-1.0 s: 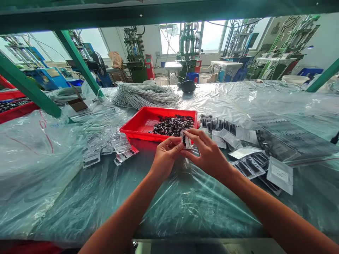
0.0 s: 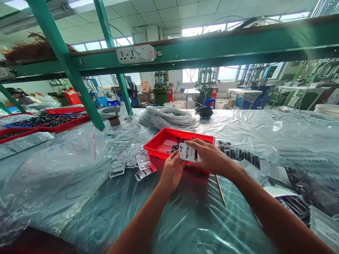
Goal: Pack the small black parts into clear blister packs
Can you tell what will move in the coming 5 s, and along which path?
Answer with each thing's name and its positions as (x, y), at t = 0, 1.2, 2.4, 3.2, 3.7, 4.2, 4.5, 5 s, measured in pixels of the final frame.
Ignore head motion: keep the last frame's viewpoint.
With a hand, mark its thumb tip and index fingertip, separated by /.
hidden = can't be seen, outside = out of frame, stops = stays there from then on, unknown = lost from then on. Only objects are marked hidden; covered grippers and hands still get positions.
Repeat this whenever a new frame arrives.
thin wooden stick: (220, 189) (220, 189) (220, 189) (220, 189) (215, 183) (241, 165) (243, 155) (229, 165)
clear blister pack with white card: (189, 152) (183, 150) (173, 148) hidden hidden hidden hidden hidden
clear blister pack with white card: hidden hidden hidden (240, 169) (197, 194) (210, 191) (216, 194) (216, 194)
left hand: (181, 150)/(181, 149) (184, 152)/(181, 151) (181, 151)/(176, 146) (151, 145)/(151, 140) (202, 196)/(194, 181) (215, 205)/(211, 184) (222, 206)/(215, 184) (222, 206)/(215, 187)
right hand: (190, 160)/(184, 141) (194, 143)/(192, 139) (189, 150)/(185, 145) (241, 166)/(238, 163) (209, 182)/(210, 179) (244, 172)/(244, 172) (236, 157)/(244, 168) (216, 161)/(227, 179)

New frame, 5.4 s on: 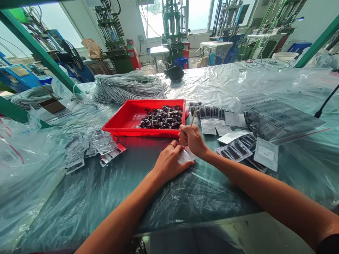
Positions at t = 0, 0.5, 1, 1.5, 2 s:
thin wooden stick: (192, 124) (191, 125) (209, 119) (198, 131) (191, 133)
right hand: (178, 126)/(189, 137) (179, 132)/(191, 140) (190, 121)/(201, 135) (180, 130)/(191, 145) (176, 138)/(189, 146)

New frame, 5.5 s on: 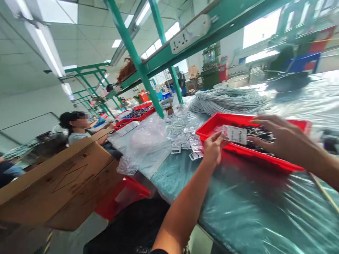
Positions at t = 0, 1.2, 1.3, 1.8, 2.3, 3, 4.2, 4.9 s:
clear blister pack with white card: (234, 135) (231, 138) (233, 138) (231, 135) (234, 131) (216, 129) (209, 126) (189, 124)
left hand: (230, 132)/(228, 132) (244, 139)/(238, 135) (245, 138)/(239, 135) (229, 137)/(228, 134) (237, 133)/(231, 129) (224, 132)/(218, 127) (212, 130)/(209, 126) (193, 128)/(187, 120)

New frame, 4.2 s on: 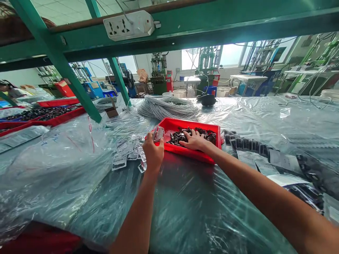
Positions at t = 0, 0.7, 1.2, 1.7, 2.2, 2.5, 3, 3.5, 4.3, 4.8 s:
thin wooden stick: hidden (231, 175) (251, 155) (239, 156) (248, 164) (269, 152) (262, 163) (257, 162) (258, 163) (257, 167)
clear blister pack with white card: (158, 135) (135, 133) (129, 135) hidden hidden hidden hidden hidden hidden hidden
clear blister pack with white card: hidden hidden hidden hidden (202, 190) (221, 188) (232, 193) stops
left hand: (161, 138)/(158, 134) (140, 137)/(132, 129) (137, 139)/(126, 129) (161, 137)/(156, 127) (216, 190)/(209, 173) (223, 203)/(223, 176) (237, 206)/(224, 186) stops
right hand: (179, 142)/(184, 132) (223, 155)/(226, 156) (253, 163)/(252, 165) (251, 163)/(245, 159) (242, 168)/(240, 172) (248, 154)/(237, 157) (246, 151)/(255, 175) (239, 156)/(249, 177) (239, 158)/(249, 177) (238, 162)/(249, 181)

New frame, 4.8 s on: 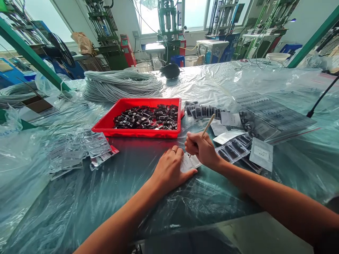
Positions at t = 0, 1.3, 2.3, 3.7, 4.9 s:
thin wooden stick: (203, 134) (202, 130) hidden (195, 136) (191, 126)
clear blister pack with white card: (190, 162) (188, 161) (146, 137) (133, 127) (184, 156)
left hand: (196, 170)/(184, 156) (193, 168)/(181, 157) (144, 129)/(149, 131) (128, 125)/(129, 123) (185, 165)/(179, 151)
right hand: (186, 133)/(198, 148) (187, 132)/(201, 144) (152, 134)/(143, 127) (135, 131)/(129, 127) (179, 124)/(194, 138)

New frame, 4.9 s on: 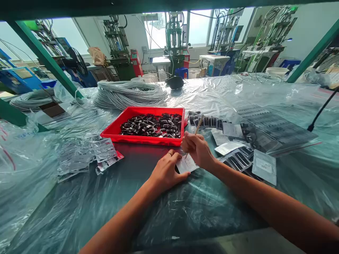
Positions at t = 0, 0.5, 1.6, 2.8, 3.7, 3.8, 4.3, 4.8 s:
thin wooden stick: (195, 135) (192, 138) (195, 133) (195, 133) (195, 133) (198, 133) (206, 106) (194, 133)
clear blister pack with white card: (187, 164) (186, 166) (171, 152) (146, 138) (176, 156) (183, 160) (189, 159) (184, 162)
left hand: (188, 173)/(182, 160) (190, 172)/(183, 158) (172, 145)/(169, 148) (143, 133)/(144, 134) (173, 151)/(173, 147) (187, 167)/(183, 155) (188, 173)/(181, 157) (190, 170)/(183, 159)
right hand: (184, 133)/(197, 147) (176, 141)/(190, 152) (179, 145)/(172, 144) (150, 134)/(150, 132) (188, 118)/(190, 115) (197, 129)/(202, 130) (206, 118)/(208, 118) (181, 136)/(188, 149)

